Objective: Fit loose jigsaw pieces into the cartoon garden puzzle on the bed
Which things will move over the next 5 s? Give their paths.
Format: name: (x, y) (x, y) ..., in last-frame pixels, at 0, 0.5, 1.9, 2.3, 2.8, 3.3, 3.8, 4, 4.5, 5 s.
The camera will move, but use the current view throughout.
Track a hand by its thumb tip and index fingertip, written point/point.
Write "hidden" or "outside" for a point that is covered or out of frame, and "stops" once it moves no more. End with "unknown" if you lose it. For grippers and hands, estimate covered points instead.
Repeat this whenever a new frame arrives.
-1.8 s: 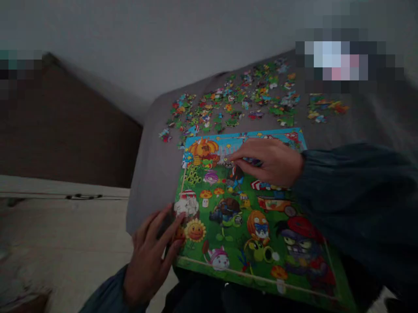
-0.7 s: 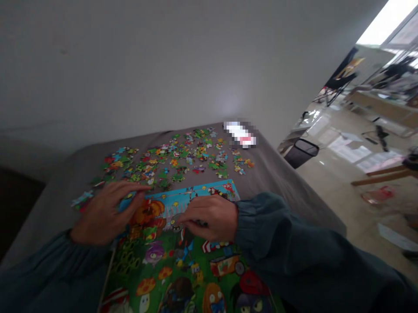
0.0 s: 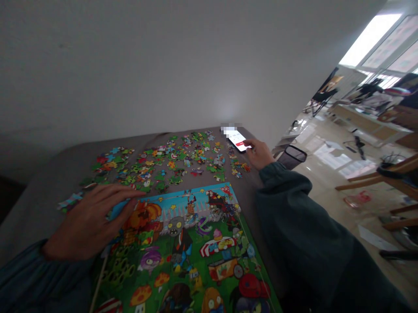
left hand: (137, 204)/(143, 197) (137, 205)/(143, 199) (92, 196)/(91, 186) (86, 197)/(87, 178) (79, 191)/(84, 173) (113, 190)/(114, 179) (143, 186)/(148, 175) (142, 188)/(149, 180) (119, 185)/(123, 175) (114, 186)/(118, 177)
right hand: (248, 150)/(241, 144) (242, 152)/(238, 150) (233, 160)/(230, 154) (231, 162)/(228, 158) (230, 163)/(226, 162) (229, 164)/(226, 162) (228, 166)/(223, 165) stops

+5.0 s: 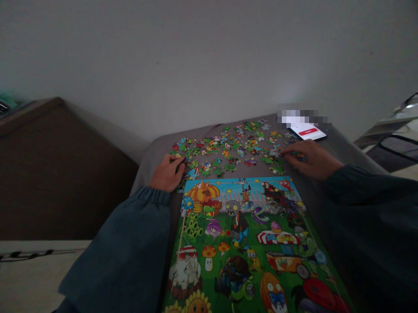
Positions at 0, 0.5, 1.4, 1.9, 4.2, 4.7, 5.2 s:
left hand: (183, 164)/(185, 158) (181, 161)/(185, 154) (189, 168)/(195, 160) (190, 168)/(192, 160) (190, 163)/(190, 156) (191, 167)/(192, 159) (191, 169)/(192, 160)
right hand: (286, 156)/(280, 155) (286, 156)/(279, 156) (286, 157)/(280, 157) (285, 157)/(278, 157) (278, 161)/(270, 155) (281, 163)/(272, 159) (282, 165)/(272, 161)

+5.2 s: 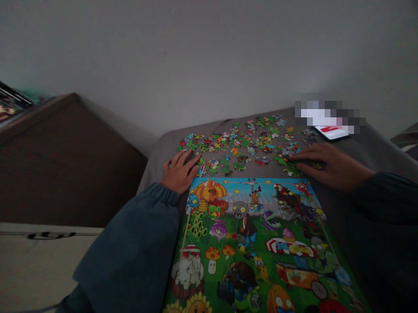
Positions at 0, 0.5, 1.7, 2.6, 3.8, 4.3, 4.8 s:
left hand: (197, 165)/(199, 156) (196, 164)/(199, 156) (195, 160)/(196, 156) (196, 163)/(199, 158) (194, 161)/(194, 154) (195, 162)/(195, 156) (190, 161)/(192, 155)
right hand: (298, 165)/(287, 160) (307, 155)/(298, 148) (335, 159)/(331, 160) (289, 167)/(279, 160) (295, 171)/(285, 170) (297, 171)/(291, 169) (299, 166)/(281, 156)

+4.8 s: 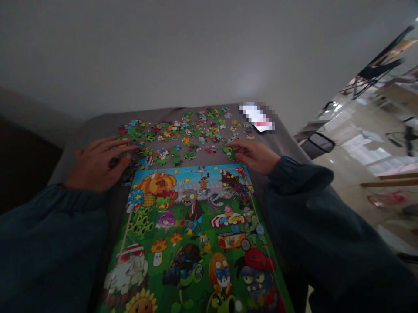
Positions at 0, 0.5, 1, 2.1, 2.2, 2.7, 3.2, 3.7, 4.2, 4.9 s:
left hand: (130, 155)/(134, 148) (121, 154)/(130, 148) (140, 160)/(148, 152) (139, 157)/(146, 150) (138, 157)/(146, 150) (145, 163)/(150, 166) (148, 165)/(151, 173) (112, 153)/(123, 149) (129, 173)/(132, 167) (133, 153)/(138, 152)
right hand: (238, 155)/(225, 147) (237, 156)/(225, 152) (235, 156)/(223, 154) (231, 158)/(217, 154) (231, 157)/(218, 153) (235, 155)/(222, 152) (226, 165)/(220, 164) (223, 174)/(219, 171) (224, 172)/(219, 170) (220, 168)/(215, 167)

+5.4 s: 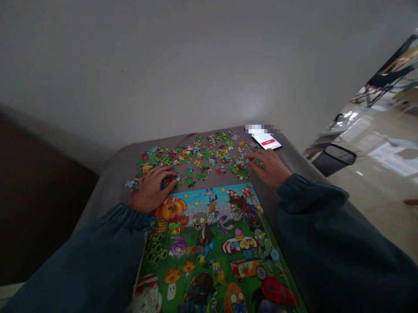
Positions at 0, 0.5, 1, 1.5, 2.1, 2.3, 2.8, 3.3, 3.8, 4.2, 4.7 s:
blue and white jigsaw piece: (176, 179) (168, 178) (203, 209) stops
left hand: (176, 180)/(175, 176) (171, 183)/(167, 175) (195, 214)/(203, 209) (194, 212)/(203, 208) (165, 184)/(169, 180) (162, 182)/(166, 179) (164, 183)/(166, 177) (166, 185)/(170, 177) (169, 188)/(174, 179) (171, 190)/(177, 182) (171, 191)/(177, 182)
right hand: (248, 162)/(242, 160) (245, 167)/(239, 163) (236, 173)/(230, 168) (237, 175)/(230, 169) (254, 156)/(247, 153) (273, 150)/(268, 150) (266, 175)/(265, 169) (264, 166)/(261, 161) (261, 166)/(253, 159) (261, 169)/(251, 164) (259, 168)/(253, 168)

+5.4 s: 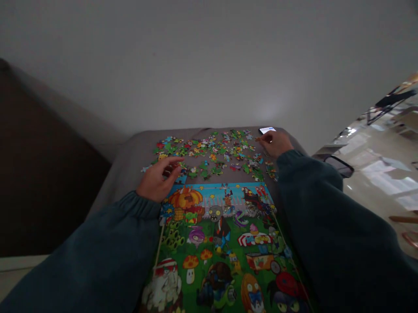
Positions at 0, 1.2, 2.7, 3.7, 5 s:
orange jigsaw piece: (259, 140) (185, 210) (181, 206) (185, 204) hidden
sky-blue jigsaw piece: (181, 179) (181, 179) (181, 179) (181, 179) (210, 190)
left hand: (181, 167)/(183, 160) (180, 172)/(186, 169) (181, 174)/(187, 172) (182, 168)/(180, 165) (208, 200)/(205, 193)
right hand: (257, 142)/(258, 141) (186, 222)/(188, 223) (177, 278)/(174, 222) (199, 207)/(187, 191) (205, 199)/(201, 189)

